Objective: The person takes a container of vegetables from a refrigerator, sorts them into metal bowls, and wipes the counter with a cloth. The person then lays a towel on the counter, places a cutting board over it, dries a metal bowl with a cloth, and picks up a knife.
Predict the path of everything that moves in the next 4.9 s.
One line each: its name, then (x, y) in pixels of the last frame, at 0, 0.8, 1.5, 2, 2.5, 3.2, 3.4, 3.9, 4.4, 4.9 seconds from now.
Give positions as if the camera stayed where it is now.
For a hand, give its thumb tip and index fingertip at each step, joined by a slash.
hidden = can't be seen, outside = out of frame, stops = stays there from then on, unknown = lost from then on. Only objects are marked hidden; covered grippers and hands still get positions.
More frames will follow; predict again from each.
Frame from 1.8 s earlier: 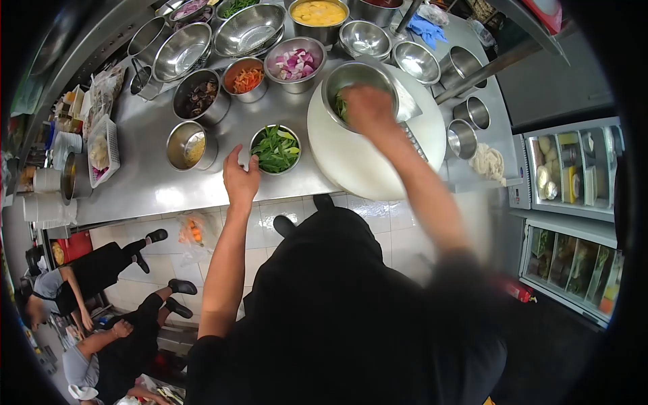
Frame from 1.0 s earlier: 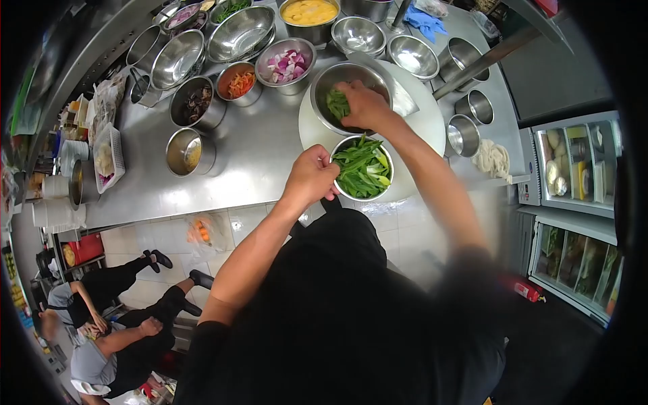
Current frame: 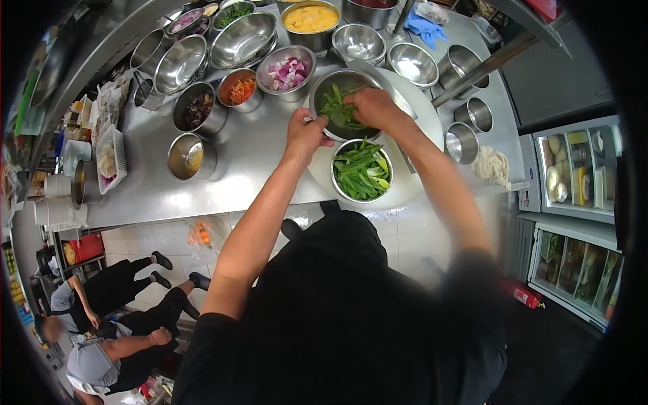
steel mixing bowl: (347, 104) (367, 87) (348, 90) (352, 100) (359, 102) (357, 112) stops
green vegetable scraps: (340, 108) (358, 84) (351, 92) (352, 104) (351, 102) (344, 105) (345, 111) (350, 114) (346, 110) (348, 108)
left hand: (326, 113)/(318, 114) (341, 97)/(333, 96) (322, 99)/(317, 99) (324, 105)/(317, 104) (330, 111)/(323, 108) (326, 118)/(319, 114) (321, 118)/(314, 115) (326, 118)/(317, 115) stops
right hand: (354, 110)/(348, 99) (380, 96)/(384, 90) (370, 156)/(375, 151) (410, 116)/(412, 112) (370, 113)/(375, 113) (363, 115)/(361, 90) (371, 114)/(362, 84) (379, 99)/(382, 78) (361, 130)/(359, 130) (372, 122)/(369, 115)

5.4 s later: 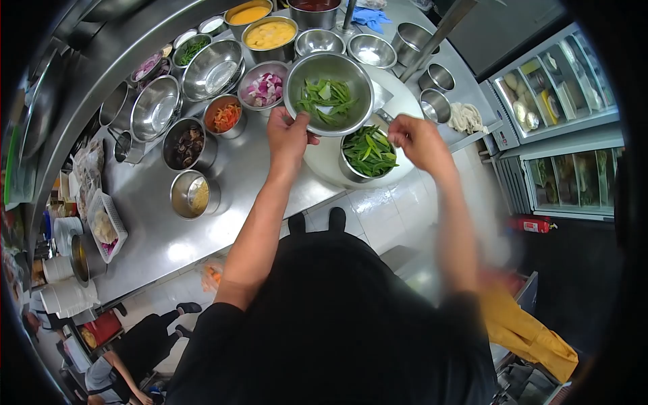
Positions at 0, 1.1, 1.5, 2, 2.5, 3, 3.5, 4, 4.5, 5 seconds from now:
steel mixing bowl: (329, 93) (339, 103) (331, 105) (339, 101) (318, 97) (334, 105) (336, 104) (418, 129) (483, 273) (484, 240)
green vegetable scraps: (325, 100) (329, 107) (326, 111) (333, 107) (315, 105) (323, 108) (333, 109) (408, 129) hidden hidden
left hand: (306, 108)/(299, 108) (316, 121)/(307, 123) (307, 121)/(300, 123) (315, 117)/(306, 119) (294, 117)/(288, 118) (310, 121)/(303, 122) (309, 121)/(302, 123) (395, 140)/(390, 133) (469, 269)/(470, 267) (475, 239)/(477, 232)
right hand: (391, 132)/(394, 126) (358, 102)/(359, 103) (359, 104)/(361, 101) (359, 98)/(359, 96) (378, 124)/(381, 116) (349, 99)/(341, 79) (363, 85)/(347, 64) (417, 123)/(422, 107) (468, 268)/(472, 268) (425, 296)/(432, 292)

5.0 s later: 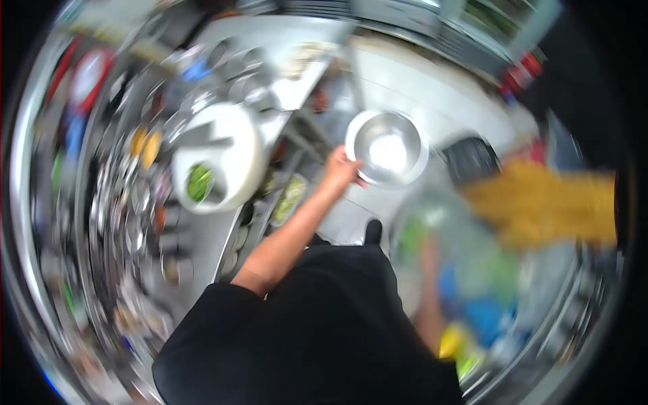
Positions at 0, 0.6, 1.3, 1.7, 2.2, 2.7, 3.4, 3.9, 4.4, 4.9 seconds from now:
steel mixing bowl: (386, 148) (154, 199) (173, 171) (173, 171) (157, 203) (175, 186) (182, 143) (166, 165) (151, 188) (127, 175)
steel canister of chopped greens: (205, 183) (205, 183) (195, 207) (176, 236) stops
beige cloth: (307, 59) (307, 59) (307, 59) (307, 59) (307, 59) (306, 56) (165, 151) (132, 204) (134, 171) (152, 174)
left hand: (363, 159)/(361, 151) (158, 210)/(158, 213) (183, 221)/(185, 222) (179, 246)/(181, 248) (147, 224)/(159, 199) (145, 215)/(161, 186) (157, 163)/(164, 157) (162, 181)/(159, 172) (140, 203)/(137, 203) (124, 200)/(126, 210)
right hand: (420, 241)/(428, 231) (302, 173)/(302, 164) (186, 219)/(179, 210) (159, 237)/(148, 232) (152, 211)/(140, 201) (291, 67)/(295, 57) (165, 161)/(160, 155) (131, 208)/(116, 204) (132, 186)/(121, 181) (141, 181)/(144, 175)

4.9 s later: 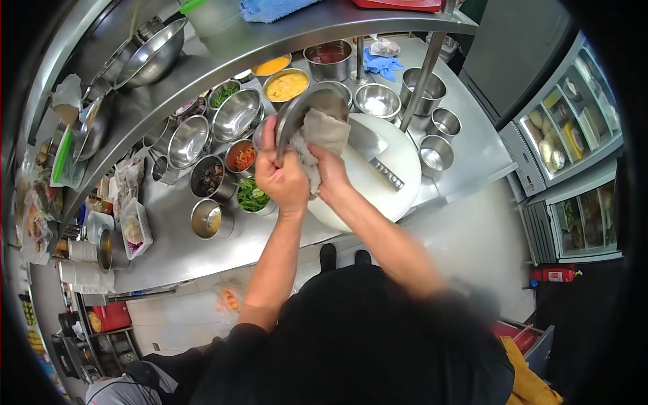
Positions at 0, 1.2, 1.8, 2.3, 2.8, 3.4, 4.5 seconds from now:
steel mixing bowl: (309, 116) (306, 175) (325, 176) (313, 174) (276, 154) (256, 158) (324, 152)
beige cloth: (322, 140) (462, 182) hidden hidden (462, 182) stops
blue towel: (273, 8) hidden outside (319, 145) (330, 168) (305, 147) outside
left hand: (288, 145)/(281, 160) (282, 175)/(273, 177) (300, 177)/(291, 179) (302, 191)/(302, 181) (276, 172)/(276, 160) (246, 164)/(244, 157) (296, 183)/(299, 186)
right hand: (309, 137)/(309, 129) (459, 179)/(467, 173) outside (325, 153)/(324, 124) (329, 187)/(321, 173) (293, 152)/(288, 141) (438, 177)/(444, 167)

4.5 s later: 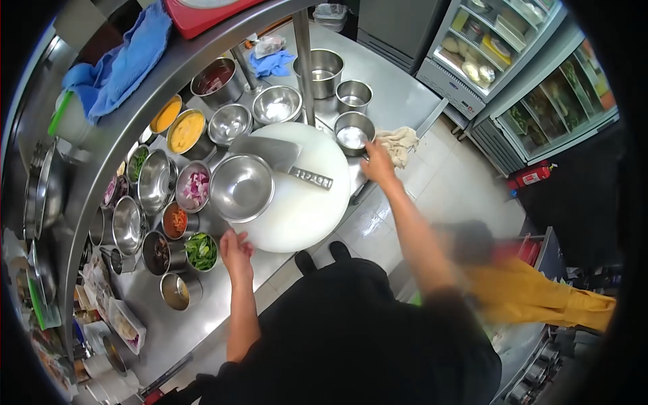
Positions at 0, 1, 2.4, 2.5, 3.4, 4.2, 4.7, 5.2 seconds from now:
beige cloth: (397, 145) (397, 145) (397, 145) (397, 145) (397, 145) (390, 143) (378, 135) (387, 58)
small steel cup: (354, 134) (351, 91) (348, 84) (350, 80) (379, 103) (315, 57) (319, 70) (308, 69)
small steel cup: (353, 97) (353, 97) (351, 115) (353, 114) (381, 128) (317, 82) (322, 86) (307, 83)
large steel pot: (320, 72) (320, 72) (320, 72) (320, 72) (311, 60) (324, 67) (320, 68) (310, 64)
left hand: (228, 229)/(233, 228) (269, 236)/(266, 237) (373, 104)/(329, 96) (377, 100)/(330, 93) (396, 110)/(357, 105) (328, 68)/(320, 69) (325, 77)/(303, 85) (310, 81)/(305, 81)
right hand: (366, 153)/(367, 141) (360, 112)/(364, 98) (355, 92)/(366, 85) (354, 87)/(368, 80) (308, 57)/(314, 48) (391, 144)/(383, 135) (384, 142)/(375, 132) (387, 60)/(390, 57)

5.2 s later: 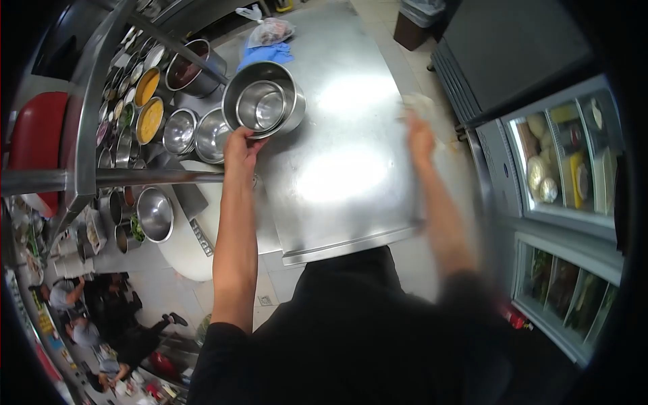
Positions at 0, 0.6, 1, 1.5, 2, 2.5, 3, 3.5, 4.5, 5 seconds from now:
beige cloth: (417, 111) (277, 147) (372, 68) (320, 120) (402, 169) (404, 208) (228, 288) (339, 214) (312, 238) (312, 238)
small steel cup: (261, 105) (270, 223) (274, 234) (281, 219) (272, 154) hidden hidden hidden hidden hidden
small steel cup: (279, 106) (280, 196) (287, 209) (297, 195) (276, 135) hidden hidden hidden hidden hidden
large steel pot: (263, 100) (272, 219) (275, 229) (282, 214) (272, 146) (266, 131) stops
left hand: (249, 128)/(247, 124) (252, 250)/(246, 242) (261, 260)/(256, 249) (265, 246)/(262, 234) (271, 176)/(271, 174) (305, 320)/(304, 315) (335, 338)/(336, 336) (317, 335)/(317, 332) (191, 293)/(193, 292) (170, 304)/(170, 303)
right hand: (409, 119)/(420, 114) (265, 156)/(259, 140) (361, 74)/(364, 63) (317, 137)/(314, 117) (399, 183)/(394, 165) (392, 208)/(394, 205) (238, 281)/(216, 287) (367, 208)/(359, 192) (305, 245)/(326, 240) (225, 275)/(228, 268)

